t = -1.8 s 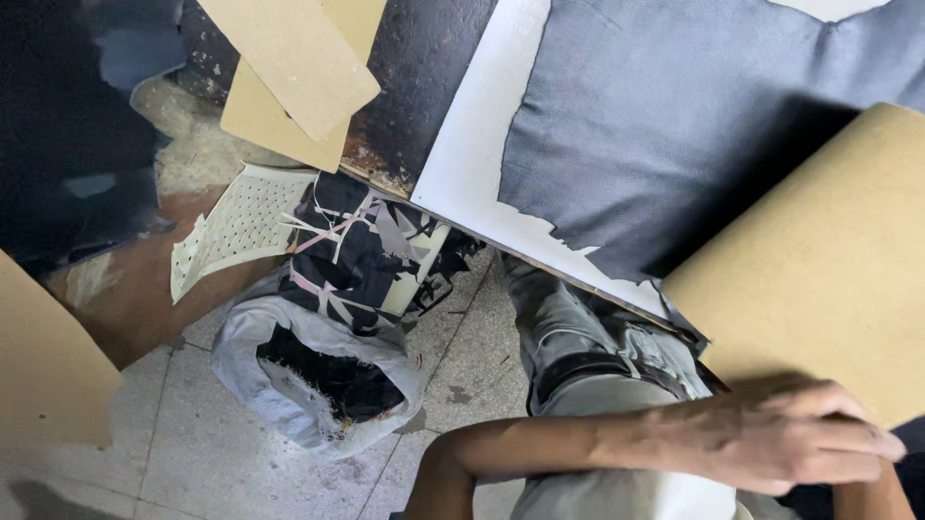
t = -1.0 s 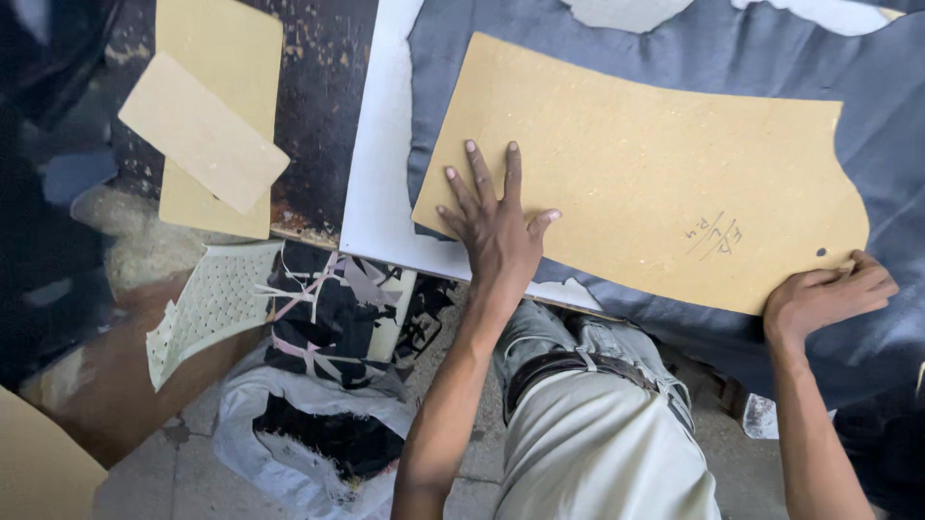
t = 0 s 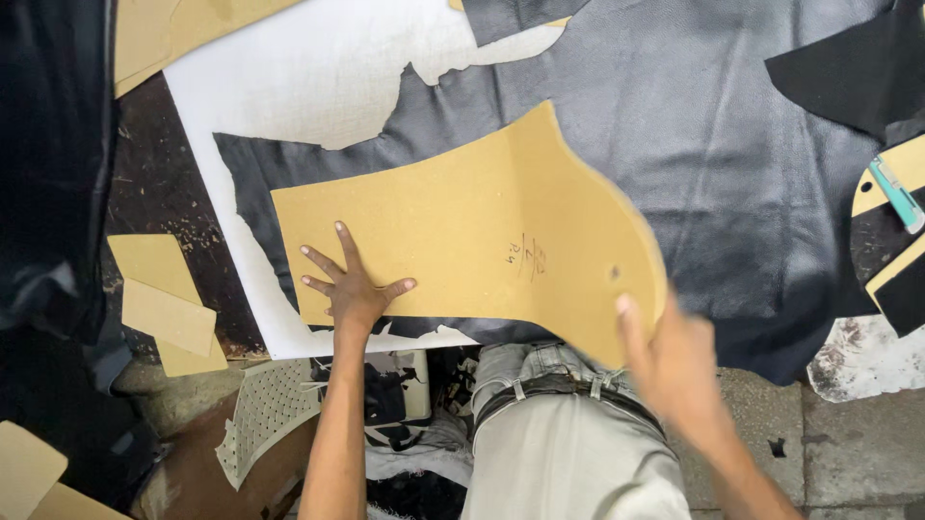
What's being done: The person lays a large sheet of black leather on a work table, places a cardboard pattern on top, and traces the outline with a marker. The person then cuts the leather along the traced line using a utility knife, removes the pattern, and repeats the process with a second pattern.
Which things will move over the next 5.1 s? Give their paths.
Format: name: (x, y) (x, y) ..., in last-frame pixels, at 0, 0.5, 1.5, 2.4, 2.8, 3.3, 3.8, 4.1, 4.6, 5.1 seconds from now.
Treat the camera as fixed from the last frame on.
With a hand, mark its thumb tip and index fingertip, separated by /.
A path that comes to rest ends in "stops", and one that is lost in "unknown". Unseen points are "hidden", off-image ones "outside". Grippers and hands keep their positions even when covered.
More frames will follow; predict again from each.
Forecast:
large tan cardboard sleeve pattern: (474, 234) (479, 235) (473, 234) (459, 220) stops
teal utility knife: (896, 194) (896, 194) (896, 194) hidden hidden (308, 226) (361, 216) (282, 83) (300, 168) (396, 145)
left hand: (417, 291)/(340, 229) (416, 286)/(332, 225) (418, 289)/(328, 232) (401, 244)/(346, 214) (392, 243)/(345, 211) (392, 237)/(378, 220) (396, 243)/(379, 213) (388, 238)/(352, 211) (409, 235)/(370, 209) (408, 244)/(369, 216)
right hand: (615, 310)/(624, 289) (639, 288)/(648, 285) (711, 297)/(709, 273) unknown

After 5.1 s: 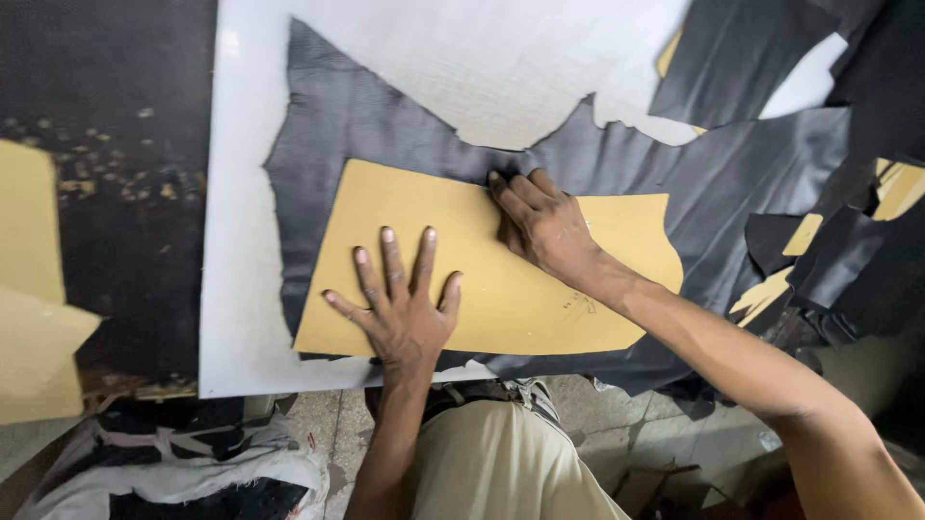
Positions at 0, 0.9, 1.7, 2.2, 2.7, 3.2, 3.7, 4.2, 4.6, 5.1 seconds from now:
teal utility knife: (516, 183) (702, 219) (489, 316) (484, 306) (407, 278) (334, 324) (329, 276) (332, 102) (533, 221) (672, 304)
large black leather sheet: (694, 195) (694, 195) (634, 183) (597, 182) (608, 210) (589, 206) (589, 206) (589, 206) (658, 218) (710, 226)
left hand: (456, 274)/(428, 231) (432, 270)/(402, 226) (283, 133)/(265, 118) (298, 282)/(274, 270) (291, 307)/(282, 317) (413, 350)/(360, 315) (420, 337)/(399, 307) (424, 329)/(395, 295) (430, 332)/(393, 293) (475, 324)/(459, 270)
right hand: (513, 219)/(495, 175) (683, 219)/(684, 201) (458, 323)/(476, 320) (462, 309)/(474, 302) (378, 285)/(429, 276) (367, 308)/(316, 285) (369, 307)/(333, 310) (397, 92)/(364, 72) unknown

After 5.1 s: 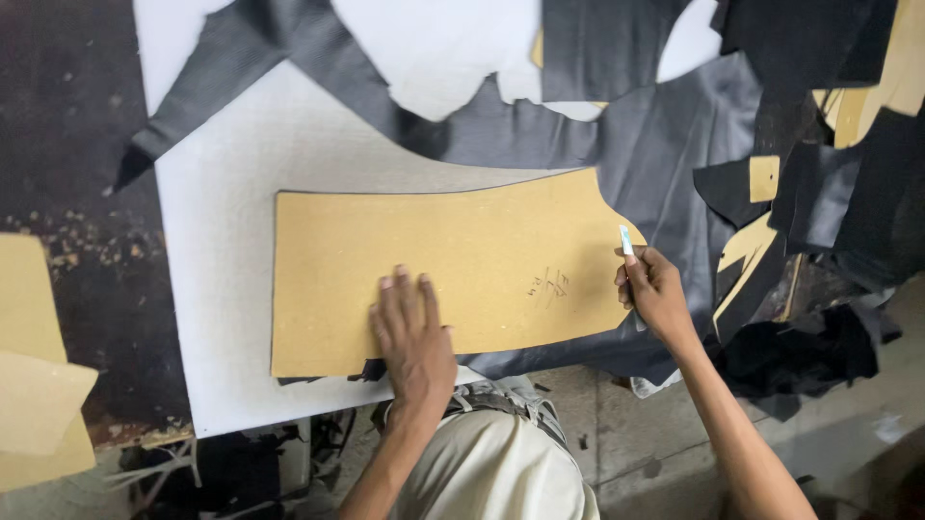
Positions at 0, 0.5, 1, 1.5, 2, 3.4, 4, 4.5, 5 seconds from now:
teal utility knife: (629, 257) (585, 185) (591, 235) (596, 280) (600, 320) (561, 374) (374, 397) (378, 397) (422, 418)
left hand: (451, 327)/(421, 277) (597, 314)/(575, 236) (606, 332)/(559, 263) (602, 336)/(577, 260) (586, 343)/(572, 262) (506, 385)/(508, 365) (348, 448)/(351, 409) (349, 447)/(357, 401) (340, 459)/(364, 426)
right hand: (628, 254)/(615, 253) (589, 200)/(593, 175) (571, 244)/(587, 193) (636, 278)/(633, 238) (582, 357)/(618, 325) (568, 383)/(552, 390) (382, 410)/(390, 401) (393, 408)/(393, 396) (425, 424)/(415, 433)

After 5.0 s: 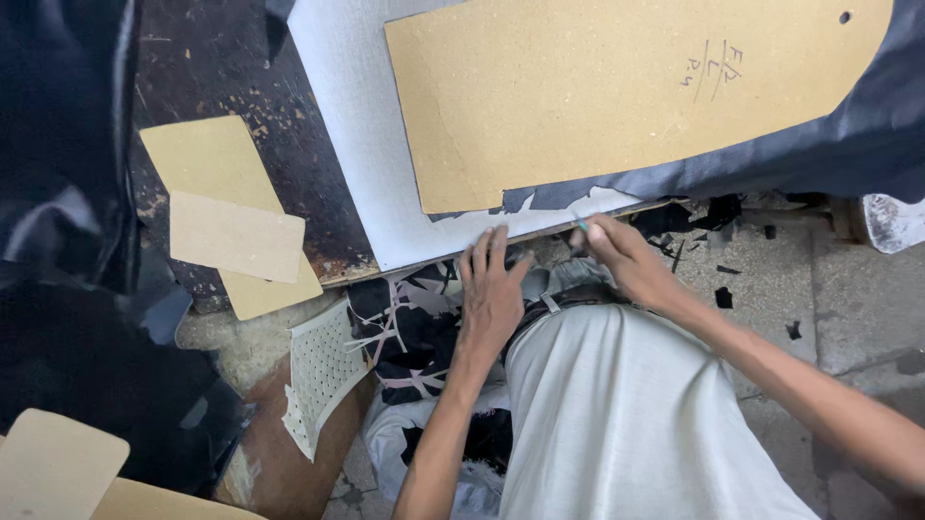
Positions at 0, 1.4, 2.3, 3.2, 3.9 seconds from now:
teal utility knife: (585, 228) (561, 204) (560, 200) hidden hidden
left hand: (509, 275)/(526, 243) (491, 189)/(468, 108) (489, 188)/(465, 104) (494, 180)/(464, 102) (492, 185)/(452, 97)
right hand: (589, 232)/(580, 247) (550, 208)/(569, 207) (587, 211)/(570, 194) (558, 208)/(519, 170) (552, 211)/(513, 175)

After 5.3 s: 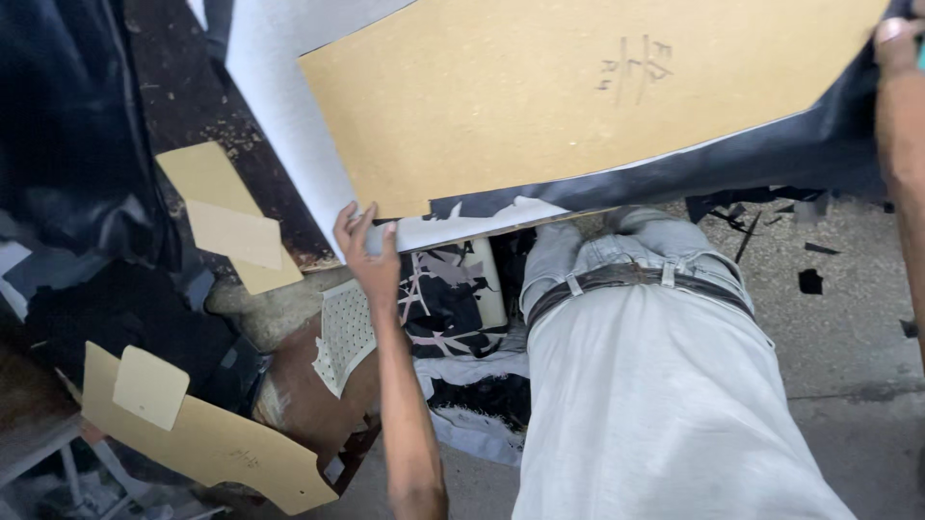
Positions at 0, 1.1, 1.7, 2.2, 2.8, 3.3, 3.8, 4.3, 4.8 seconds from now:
large tan cardboard sleeve pattern: (571, 79) (535, 96) (503, 104) (510, 113) (510, 113) (510, 113) (545, 36) outside (480, 29)
teal utility knife: (919, 58) hidden (625, 80) (394, 218) (449, 201) (501, 184) (711, 85) (721, 114) (799, 126)
left hand: (390, 228)/(374, 207) (395, 214)/(390, 197) (398, 216)/(395, 199) (373, 183)/(385, 162) (376, 183)/(387, 116) (376, 188)/(359, 128) (362, 112)/(355, 110) outside (297, 90)/(284, 68)
right hand: (864, 48)/(871, 18) (768, 71)/(770, 74) (624, 100)/(631, 93) (421, 233)/(391, 204) (431, 227)/(408, 204) (517, 196)/(512, 176) (710, 91)/(703, 82) (741, 68)/(714, 73) (843, 50)/(799, 70)

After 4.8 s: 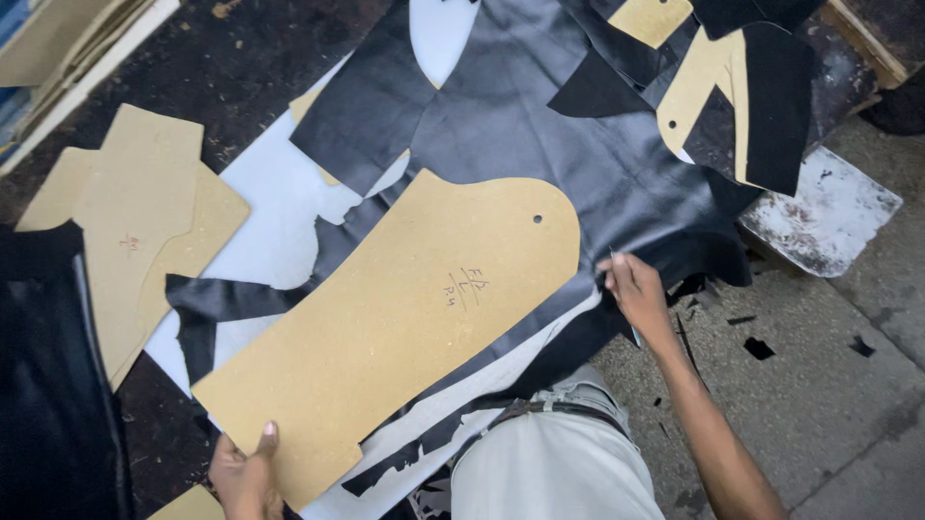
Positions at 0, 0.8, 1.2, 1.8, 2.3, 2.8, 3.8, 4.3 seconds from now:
large tan cardboard sleeve pattern: (397, 325) (416, 368) (359, 411) (382, 371) stops
teal utility knife: (623, 300) (650, 256) (616, 103) (633, 106) (591, 126) (538, 186) (613, 208) (610, 211)
large black leather sheet: (535, 144) (535, 144) (578, 157) (545, 66) (535, 24) (565, 77) (537, 106) (546, 108)
sleeve-shaped black leather piece: (484, 354) (484, 354) (484, 354) (533, 258) (532, 258) (450, 255) (499, 268) (500, 269)
left hand: (273, 423)/(260, 411) (279, 485)/(278, 473) outside (530, 257)/(490, 229) (509, 242)/(486, 227) (507, 265)/(498, 267) (564, 272)/(568, 267) (569, 308)/(580, 296)
right hand: (612, 257)/(600, 271) (616, 252)/(625, 256) (578, 140)/(617, 96) (626, 105)/(645, 112) (555, 143)/(584, 117) (493, 214)/(514, 168) (577, 192)/(594, 198) (575, 193)/(589, 193)

